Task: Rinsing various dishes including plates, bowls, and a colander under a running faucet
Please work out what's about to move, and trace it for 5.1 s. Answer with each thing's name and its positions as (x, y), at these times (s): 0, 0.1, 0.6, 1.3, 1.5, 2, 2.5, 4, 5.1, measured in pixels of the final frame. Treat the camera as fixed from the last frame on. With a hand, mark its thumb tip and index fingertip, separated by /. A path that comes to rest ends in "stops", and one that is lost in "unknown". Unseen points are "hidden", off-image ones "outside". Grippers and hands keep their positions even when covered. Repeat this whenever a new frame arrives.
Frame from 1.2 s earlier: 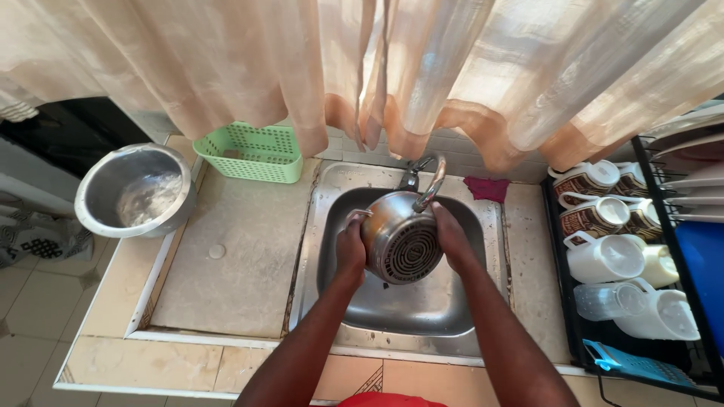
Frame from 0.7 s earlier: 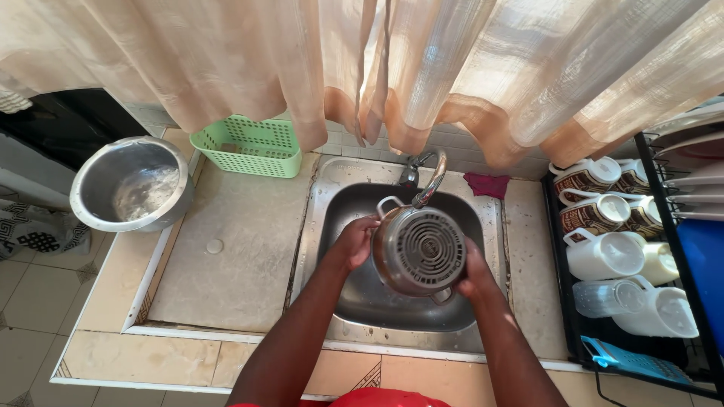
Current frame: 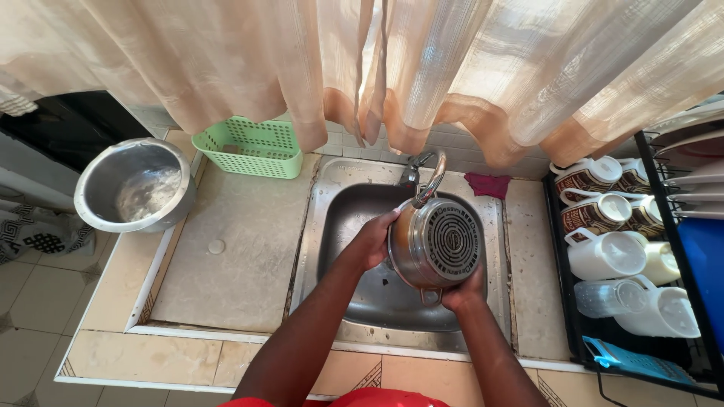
small two-handled metal pot: (436, 243) (429, 244) (407, 243) (403, 236) (402, 235) (403, 224) (399, 233) (415, 231) (421, 243)
left hand: (398, 212)/(406, 216) (390, 216)/(394, 218) (367, 212)/(386, 228) (376, 224)/(372, 216) (368, 235)/(369, 208) (369, 225)/(371, 193) (368, 212)/(368, 197) (379, 251)/(375, 227) (391, 234)/(390, 240)
right hand: (460, 242)/(445, 245) (462, 242)/(446, 246) (444, 222)/(438, 238) (395, 282)/(395, 282) (397, 285)/(390, 280) (411, 263)/(408, 239) (418, 270)/(405, 262) (395, 272)/(392, 264) (412, 266)/(422, 235)

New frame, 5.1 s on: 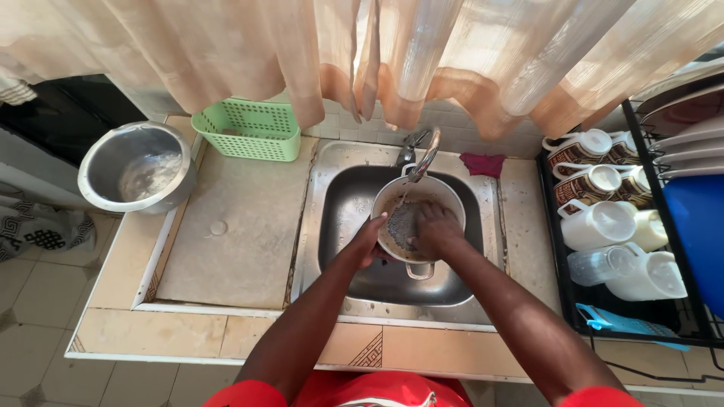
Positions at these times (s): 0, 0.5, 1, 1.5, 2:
small two-handled metal pot: (417, 219) (414, 219) (400, 233) (413, 222) (401, 236)
left hand: (387, 212)/(387, 219) (384, 208)/(377, 207) (377, 223)/(370, 214) (384, 208)/(377, 206) (358, 210)/(366, 227)
right hand: (409, 241)/(418, 212) (394, 239)/(388, 225) (406, 304)/(401, 278) (429, 262)/(425, 265) (419, 257)/(418, 258)

